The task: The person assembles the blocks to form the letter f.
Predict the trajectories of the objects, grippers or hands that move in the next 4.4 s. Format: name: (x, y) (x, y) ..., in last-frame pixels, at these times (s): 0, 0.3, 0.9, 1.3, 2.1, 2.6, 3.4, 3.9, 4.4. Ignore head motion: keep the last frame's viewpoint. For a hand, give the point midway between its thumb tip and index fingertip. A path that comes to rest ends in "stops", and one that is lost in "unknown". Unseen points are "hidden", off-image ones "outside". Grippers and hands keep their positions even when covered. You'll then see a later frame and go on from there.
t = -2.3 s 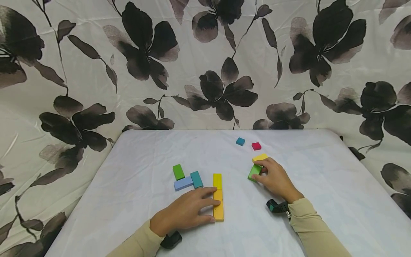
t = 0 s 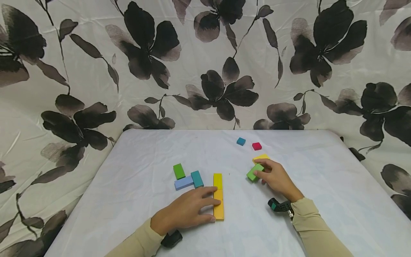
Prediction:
long green block: (255, 172) (255, 172) (254, 172) (253, 170) (249, 170) (247, 171) (243, 173) (239, 174) (234, 174)
right hand: (247, 166) (246, 166) (246, 166) (246, 166) (243, 167) (241, 168) (238, 170) (234, 171) (229, 170)

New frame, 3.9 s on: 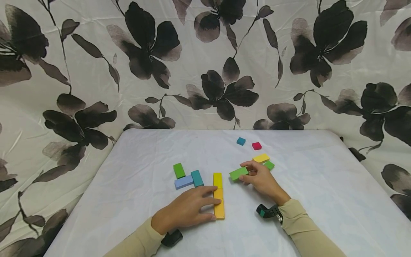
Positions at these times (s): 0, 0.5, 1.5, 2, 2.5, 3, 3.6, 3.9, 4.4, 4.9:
long green block: (239, 173) (234, 173) (231, 174) stops
right hand: (234, 171) (229, 170) (226, 171) (225, 172) (225, 173) stops

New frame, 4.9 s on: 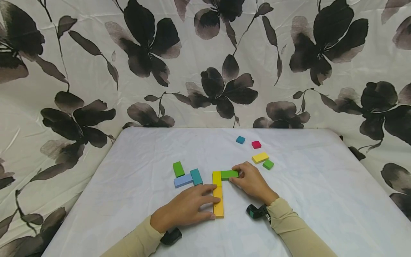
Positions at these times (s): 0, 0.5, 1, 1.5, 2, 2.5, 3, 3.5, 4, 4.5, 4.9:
right hand: (225, 174) (225, 174) (226, 172) (218, 182) (214, 193) (212, 195) stops

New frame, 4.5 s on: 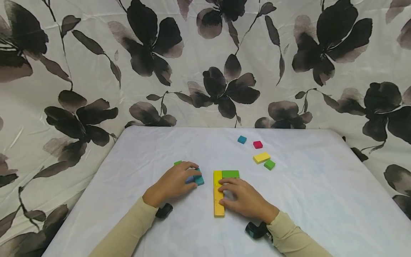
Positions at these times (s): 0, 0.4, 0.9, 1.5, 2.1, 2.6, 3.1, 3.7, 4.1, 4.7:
long teal block: (198, 178) (199, 178) (200, 179) (200, 178) (202, 175) (203, 171) stops
left hand: (193, 179) (196, 179) (196, 180) (197, 180) (199, 176) (200, 171) stops

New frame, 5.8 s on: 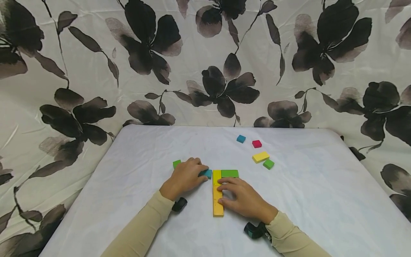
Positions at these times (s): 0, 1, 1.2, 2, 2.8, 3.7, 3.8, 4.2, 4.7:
left hand: (202, 174) (201, 173) (201, 174) (201, 174) (198, 169) (181, 167) (179, 168) (177, 172) (176, 175)

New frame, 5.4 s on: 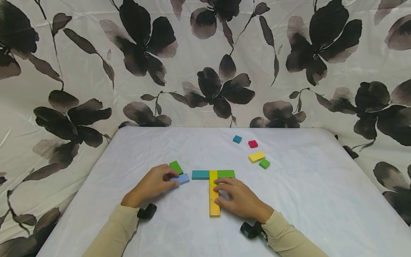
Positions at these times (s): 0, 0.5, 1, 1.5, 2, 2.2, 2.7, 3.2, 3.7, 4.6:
light blue block: (180, 179) (180, 179) (180, 179) (181, 176) (182, 173) (184, 172) (185, 171) (183, 170) (184, 170) (191, 164)
left hand: (174, 180) (174, 180) (173, 179) (175, 175) (175, 172) (176, 172) (178, 169) (178, 167) (179, 167) (187, 160)

